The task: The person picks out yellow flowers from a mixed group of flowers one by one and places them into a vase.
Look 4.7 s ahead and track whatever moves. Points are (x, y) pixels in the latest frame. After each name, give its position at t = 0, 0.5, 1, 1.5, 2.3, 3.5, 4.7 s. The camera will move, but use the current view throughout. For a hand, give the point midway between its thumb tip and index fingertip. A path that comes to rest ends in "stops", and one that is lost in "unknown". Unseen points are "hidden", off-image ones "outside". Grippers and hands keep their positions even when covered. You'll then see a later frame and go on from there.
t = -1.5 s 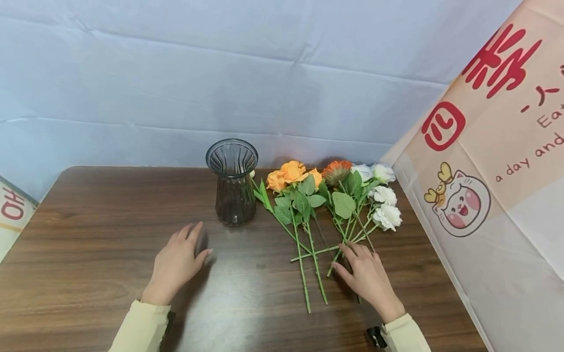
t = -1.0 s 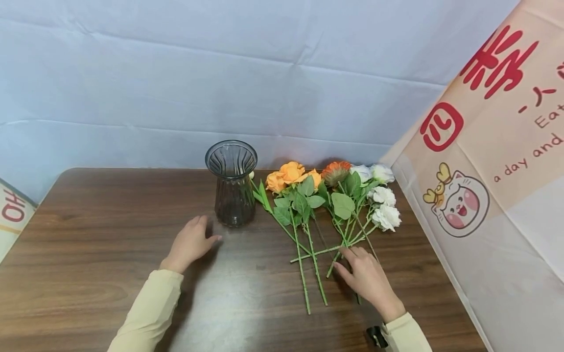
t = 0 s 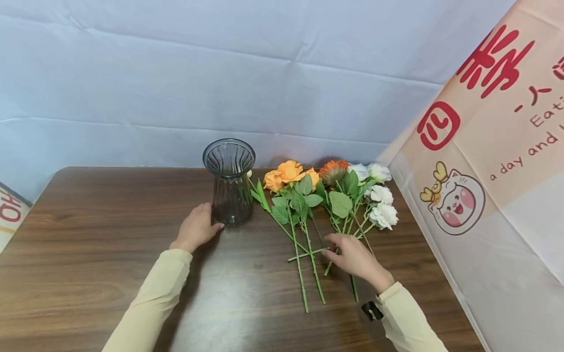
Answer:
large yellow-orange rose: (300, 209) (300, 209) (300, 209) (301, 209) (300, 209) (309, 204) (334, 201)
right hand: (329, 245) (321, 240) (315, 233) (313, 233) (311, 230) (319, 230) (334, 220)

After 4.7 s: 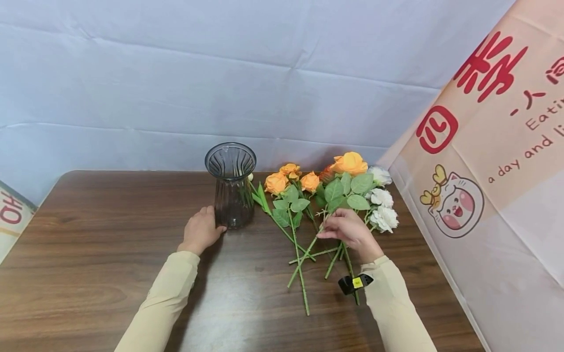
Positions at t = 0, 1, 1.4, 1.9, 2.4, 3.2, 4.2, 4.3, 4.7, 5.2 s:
large yellow-orange rose: (334, 203) (338, 207) (336, 204) (339, 199) (343, 188) (345, 170) (340, 129) (339, 127) (328, 121) (315, 122)
right hand: (334, 222) (329, 224) (326, 220) (328, 212) (331, 199) (333, 179) (316, 140) (314, 139) (301, 140) (288, 143)

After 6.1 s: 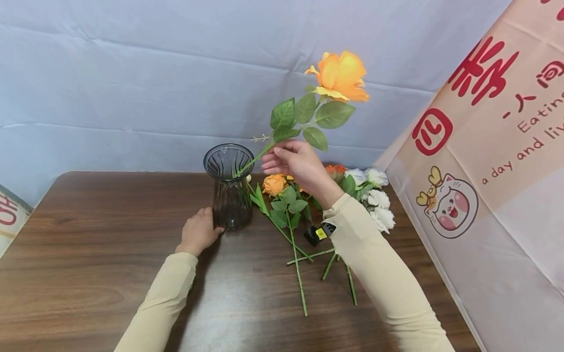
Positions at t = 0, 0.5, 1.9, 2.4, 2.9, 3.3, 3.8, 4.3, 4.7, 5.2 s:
large yellow-orange rose: (295, 122) (265, 115) stops
right hand: (277, 151) (275, 152) (281, 164) (295, 176) (309, 189) (317, 202) (320, 212) (320, 217) (319, 219) (318, 221)

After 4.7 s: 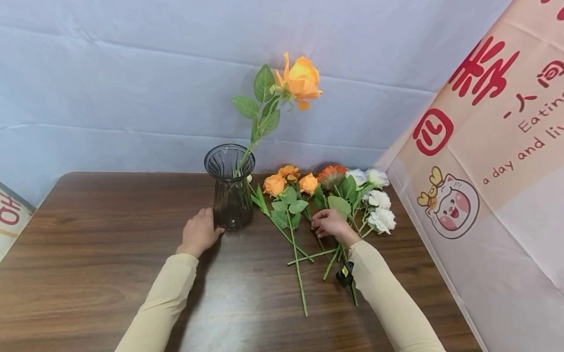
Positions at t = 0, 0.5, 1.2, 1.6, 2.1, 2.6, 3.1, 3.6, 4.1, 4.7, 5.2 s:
ruffled yellow-orange marigold: (301, 198) (302, 199) (302, 198) (303, 198) (305, 198) (308, 197) (310, 194) (314, 191) (316, 192) (322, 188) (328, 189)

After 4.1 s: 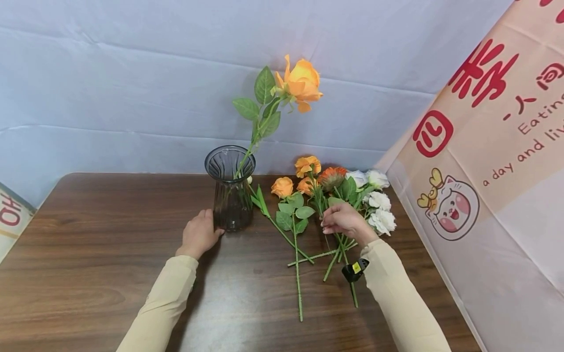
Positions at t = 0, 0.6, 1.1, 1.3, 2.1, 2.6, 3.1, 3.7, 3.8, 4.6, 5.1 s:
ruffled yellow-orange marigold: (316, 194) (322, 189) (328, 191) (331, 191) (341, 196) (347, 199) (351, 200) (354, 195) (355, 193) (362, 170) (369, 155)
right hand: (329, 220) (327, 219) (328, 217) (329, 217) (330, 221) (330, 218) (333, 216) (335, 207) (335, 205) (338, 180) (341, 163)

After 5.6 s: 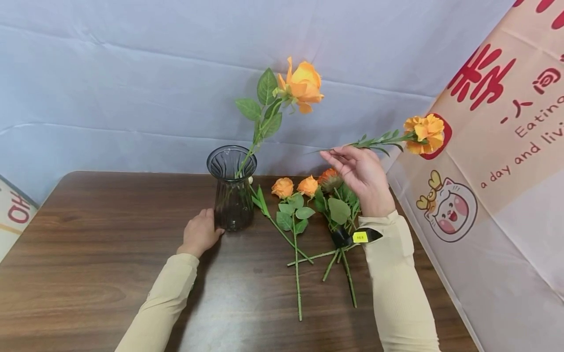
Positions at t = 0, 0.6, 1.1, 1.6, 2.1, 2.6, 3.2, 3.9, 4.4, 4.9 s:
ruffled yellow-orange marigold: (376, 143) (371, 134) (357, 124) (335, 123) (311, 130) (297, 134) (290, 138) stops
right hand: (344, 148) (332, 140) (314, 140) (295, 145) (278, 154) (270, 163) (274, 173) (292, 181) (301, 193) (303, 215)

